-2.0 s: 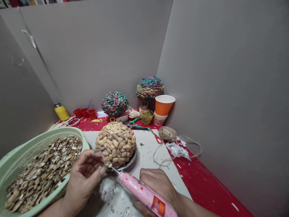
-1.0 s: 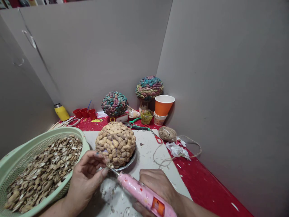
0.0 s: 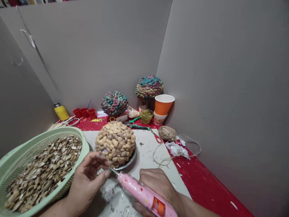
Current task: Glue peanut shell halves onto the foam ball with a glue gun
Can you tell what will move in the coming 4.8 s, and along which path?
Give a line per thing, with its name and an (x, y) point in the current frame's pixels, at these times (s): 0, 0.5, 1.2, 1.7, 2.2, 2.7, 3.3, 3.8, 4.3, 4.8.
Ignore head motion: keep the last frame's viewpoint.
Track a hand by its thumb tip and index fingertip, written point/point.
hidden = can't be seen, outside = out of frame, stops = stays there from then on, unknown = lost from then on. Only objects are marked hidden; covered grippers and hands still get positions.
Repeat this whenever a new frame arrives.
pink hot glue gun: (145, 195) (145, 194) (146, 193) (152, 190) (153, 121) (133, 122) (133, 123) (132, 124) (132, 127) (131, 129)
peanut shell half: (111, 168) (111, 169) (111, 169) (105, 164) (104, 161) (115, 154) (116, 151) (115, 154) (113, 151) (111, 150)
left hand: (108, 169)/(103, 161) (109, 170)/(104, 162) (109, 170)/(102, 162) (102, 166)/(94, 157) (100, 166)/(94, 161) (112, 159)/(113, 157) (115, 153)/(115, 153) (112, 160)/(116, 156) (107, 159)/(115, 155) (107, 158)/(112, 153)
right hand: (136, 201)/(147, 198) (133, 200)/(146, 198) (133, 193)/(146, 196) (139, 190)/(148, 193) (139, 127)/(137, 127) (126, 128)/(124, 127) (127, 128)/(125, 127) (127, 129)/(126, 129) (126, 131)/(127, 132) (125, 132)/(123, 131)

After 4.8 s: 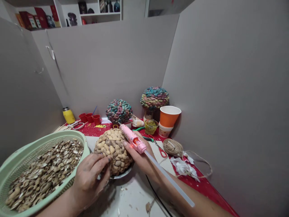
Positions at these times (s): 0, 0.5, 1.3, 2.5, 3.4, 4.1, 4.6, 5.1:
pink hot glue gun: (133, 139) (132, 140) (133, 140) (129, 153) (123, 156) stops
left hand: (106, 166)/(111, 161) (99, 165)/(99, 152) (107, 159)/(102, 139) (108, 159)/(102, 140) (107, 164)/(101, 142) stops
right hand: (126, 141)/(125, 140) (125, 141)/(123, 140) (125, 142)/(123, 139) (119, 154)/(120, 150) (116, 156)/(115, 152) (115, 157)/(115, 154) (116, 154)/(116, 153) (117, 155)/(116, 153)

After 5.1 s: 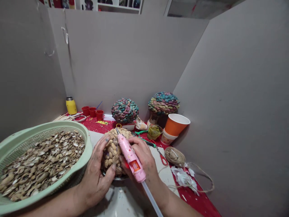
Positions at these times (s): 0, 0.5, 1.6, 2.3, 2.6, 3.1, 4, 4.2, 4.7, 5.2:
pink hot glue gun: (131, 158) (130, 158) (130, 158) (130, 157) (133, 157) (138, 153) (138, 153) (138, 154) (139, 154) (153, 139)
left hand: (111, 162)/(108, 140) (111, 163)/(107, 140) (99, 189)/(104, 165) (113, 167)/(115, 166) (114, 165)/(116, 166) (114, 164)/(118, 164) (112, 164)/(117, 163) (111, 168)/(117, 164) (105, 181)/(114, 171) (118, 201)/(130, 196)
right hand: (124, 155)/(124, 154) (121, 157)/(123, 152) (122, 157)/(125, 154) (122, 157)/(125, 155) (124, 157)/(125, 154) (129, 154)/(128, 153) (129, 155)/(128, 154) (129, 155)/(128, 154) (128, 154)/(128, 155) (142, 139)/(138, 140)

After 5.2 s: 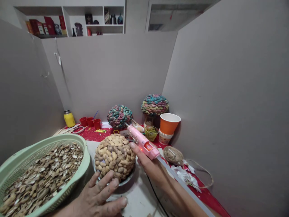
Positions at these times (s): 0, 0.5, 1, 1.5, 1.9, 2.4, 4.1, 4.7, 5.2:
pink hot glue gun: (143, 142) (139, 142) (138, 142) (141, 140) (143, 159) (138, 176) (150, 152) (152, 148) (149, 154)
left hand: (119, 208)/(126, 200) (121, 197)/(126, 180) (117, 204)/(122, 183) outside/(118, 188) (115, 183)/(114, 166) (113, 181)/(117, 190) outside outside (103, 186)/(92, 155)
right hand: (133, 143)/(131, 145) (131, 142)/(128, 141) (131, 143)/(128, 144) (132, 141)/(131, 146) (124, 164)/(121, 148) (120, 177)/(119, 157) (131, 152)/(135, 154) (139, 147)/(138, 146) (139, 154)/(137, 150)

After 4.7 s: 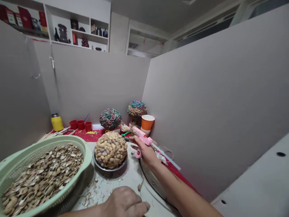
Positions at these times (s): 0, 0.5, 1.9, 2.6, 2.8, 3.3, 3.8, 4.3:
pink hot glue gun: (142, 137) (139, 143) stops
foam ball covered in unpainted peanut shells: (111, 150) (111, 150) (117, 150) (114, 150) stops
left hand: outside/(150, 208) (110, 169)/(104, 144) (105, 166)/(108, 143) (104, 164)/(109, 144) (105, 163)/(106, 143) (105, 161)/(106, 142) (105, 160)/(108, 140) (106, 161)/(109, 143)
right hand: (134, 136)/(132, 138) (133, 144)/(130, 142) (137, 143)/(134, 141) stops

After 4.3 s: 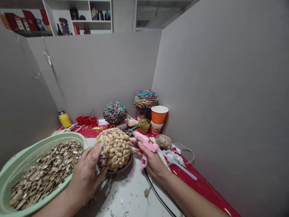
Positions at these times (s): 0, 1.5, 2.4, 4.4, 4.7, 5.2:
pink hot glue gun: (145, 142) (150, 140) (152, 141) (152, 145) (152, 151) (153, 154)
foam ball covered in unpainted peanut shells: (113, 149) (110, 117) (112, 140) (113, 149) stops
left hand: (103, 163)/(103, 144) (97, 133)/(104, 130) (101, 150)/(85, 135) (52, 145)/(49, 148) (39, 142)/(38, 133) (66, 152)/(70, 152)
right hand: (139, 142)/(134, 141) (145, 138)/(138, 136) (146, 139)/(141, 138) (144, 146)/(143, 155) (139, 151)/(139, 157) (139, 157)/(138, 149)

